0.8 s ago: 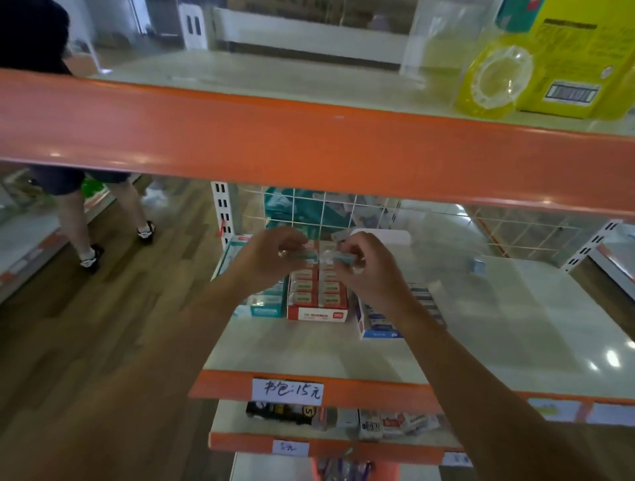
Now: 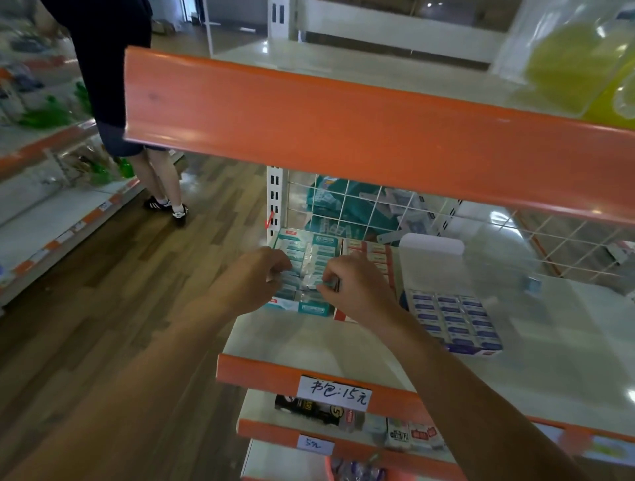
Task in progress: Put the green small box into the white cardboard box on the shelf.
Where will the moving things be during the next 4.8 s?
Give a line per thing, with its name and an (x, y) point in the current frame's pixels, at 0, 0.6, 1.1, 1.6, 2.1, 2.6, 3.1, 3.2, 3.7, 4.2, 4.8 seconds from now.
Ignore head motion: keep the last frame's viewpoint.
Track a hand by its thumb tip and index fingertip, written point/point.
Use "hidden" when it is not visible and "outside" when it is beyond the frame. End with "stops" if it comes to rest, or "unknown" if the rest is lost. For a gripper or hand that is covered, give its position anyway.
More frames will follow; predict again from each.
small green box: (533, 286) (533, 286) (533, 286) (533, 286) (533, 286) (533, 284) (517, 286) (517, 280) (437, 269) (386, 268) (330, 271)
left hand: (277, 277)/(289, 268) (280, 275)/(288, 264) (290, 280)/(301, 275) (362, 271)/(360, 262) (496, 288)/(487, 275) (533, 298)/(520, 288) (516, 287)/(513, 278) (502, 283)/(504, 272) (420, 268)/(423, 251) (377, 271)/(382, 250) (307, 267)/(312, 259)
right hand: (316, 284)/(326, 281) (311, 285)/(318, 282) (319, 285)/(316, 281) (379, 275)/(376, 250) (507, 298)/(515, 276) (525, 301)/(528, 284) (523, 294)/(530, 282) (519, 286)/(527, 271) (453, 261)/(450, 261) (397, 254)/(392, 259) (336, 268)/(332, 262)

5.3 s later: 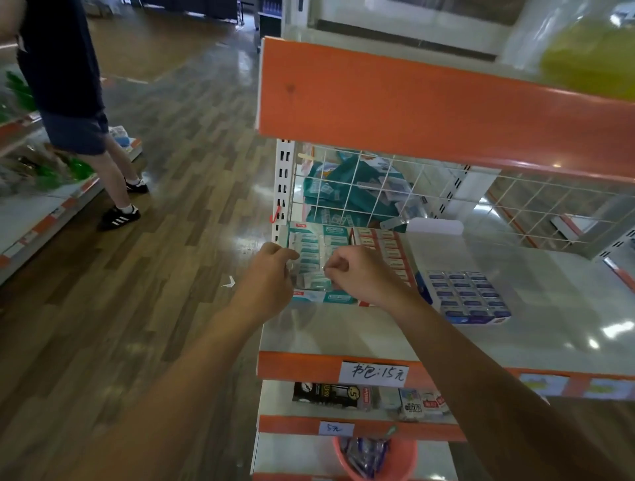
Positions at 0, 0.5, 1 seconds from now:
right hand: (325, 268)/(324, 270) (311, 272)/(311, 272) (320, 267)/(327, 255)

